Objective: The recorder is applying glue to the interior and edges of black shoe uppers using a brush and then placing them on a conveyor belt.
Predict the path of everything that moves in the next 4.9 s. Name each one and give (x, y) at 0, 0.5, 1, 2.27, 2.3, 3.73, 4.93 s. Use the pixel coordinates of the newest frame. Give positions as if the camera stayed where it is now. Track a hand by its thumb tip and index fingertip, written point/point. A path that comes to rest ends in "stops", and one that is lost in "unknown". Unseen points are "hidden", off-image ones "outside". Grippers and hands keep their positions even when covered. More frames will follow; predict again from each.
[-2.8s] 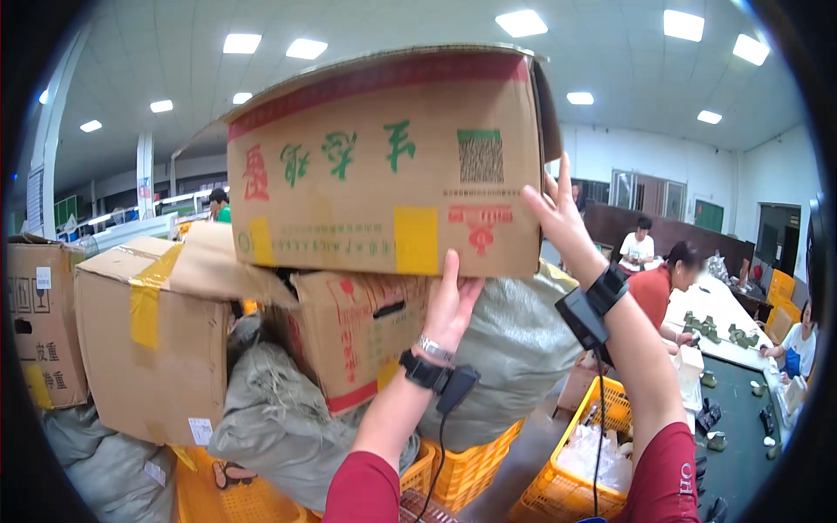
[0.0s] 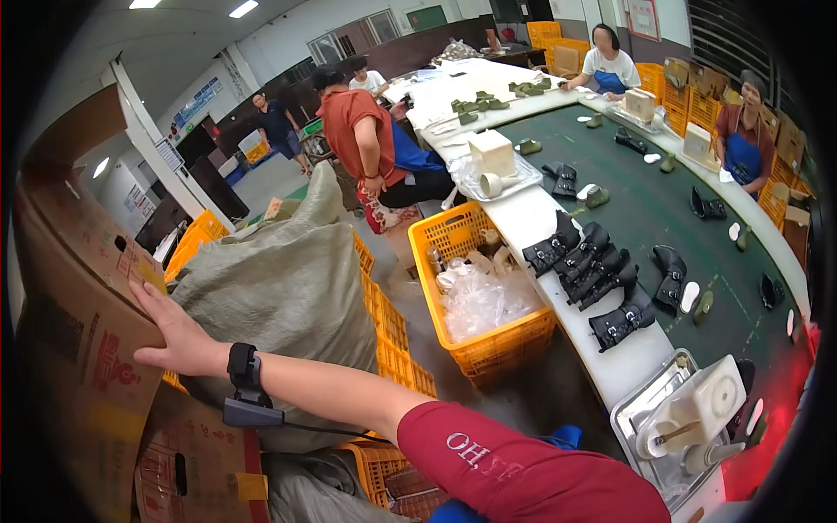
right hand: (149, 353)/(142, 274) (299, 430)/(275, 387) (377, 458)/(359, 437) outside outside outside outside

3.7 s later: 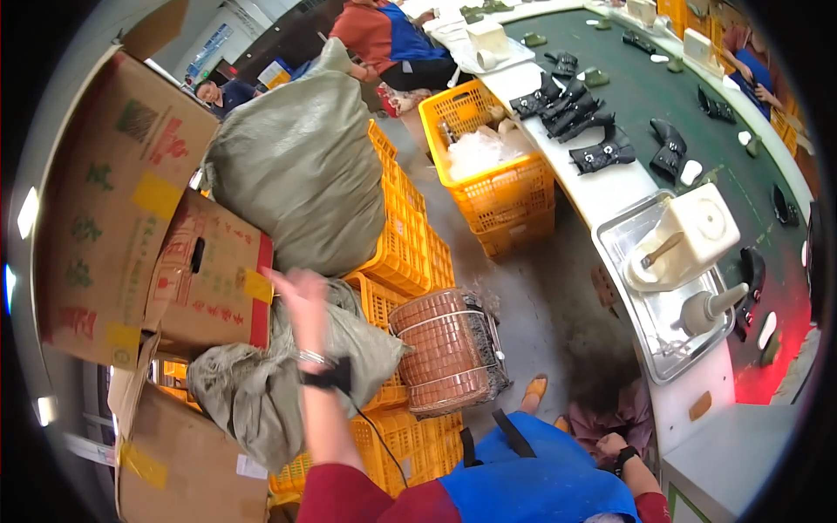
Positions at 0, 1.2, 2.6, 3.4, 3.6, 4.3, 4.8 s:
black boot upper: hidden hidden (477, 508) (506, 451) (496, 473) outside (629, 324)
left hand: (317, 278)/(276, 269) (114, 472)/(96, 463) (575, 478)/(571, 479) (567, 465)/(575, 485) (555, 471)/(560, 491) outside (596, 352)/(634, 294)
right hand: (598, 447)/(597, 448) (368, 421)/(356, 417) (447, 476)/(449, 469) (488, 441)/(495, 432) (481, 464)/(485, 457) outside (585, 346)/(602, 338)

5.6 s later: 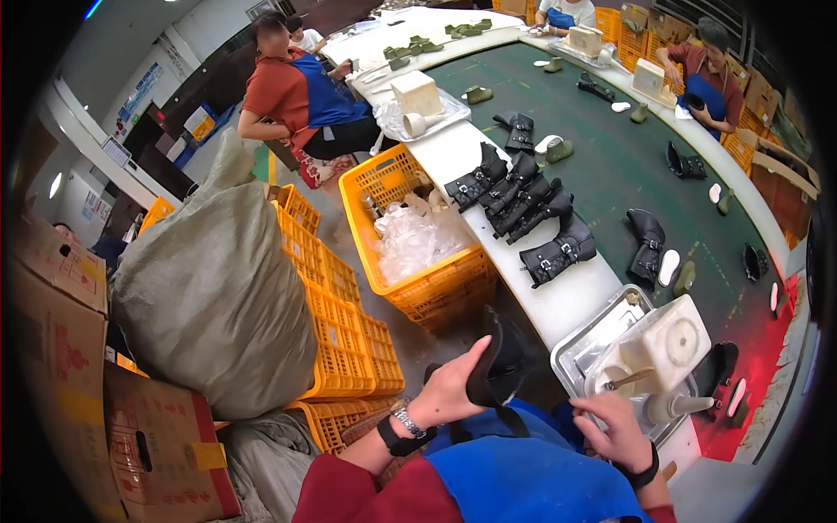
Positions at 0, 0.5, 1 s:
black boot upper: (497, 369) (356, 245) (530, 255)
left hand: (497, 395)/(488, 335) (377, 255)/(361, 250) (506, 279)/(538, 223)
right hand: (577, 422)/(577, 407) (568, 419)/(568, 413) (591, 381)/(588, 393)

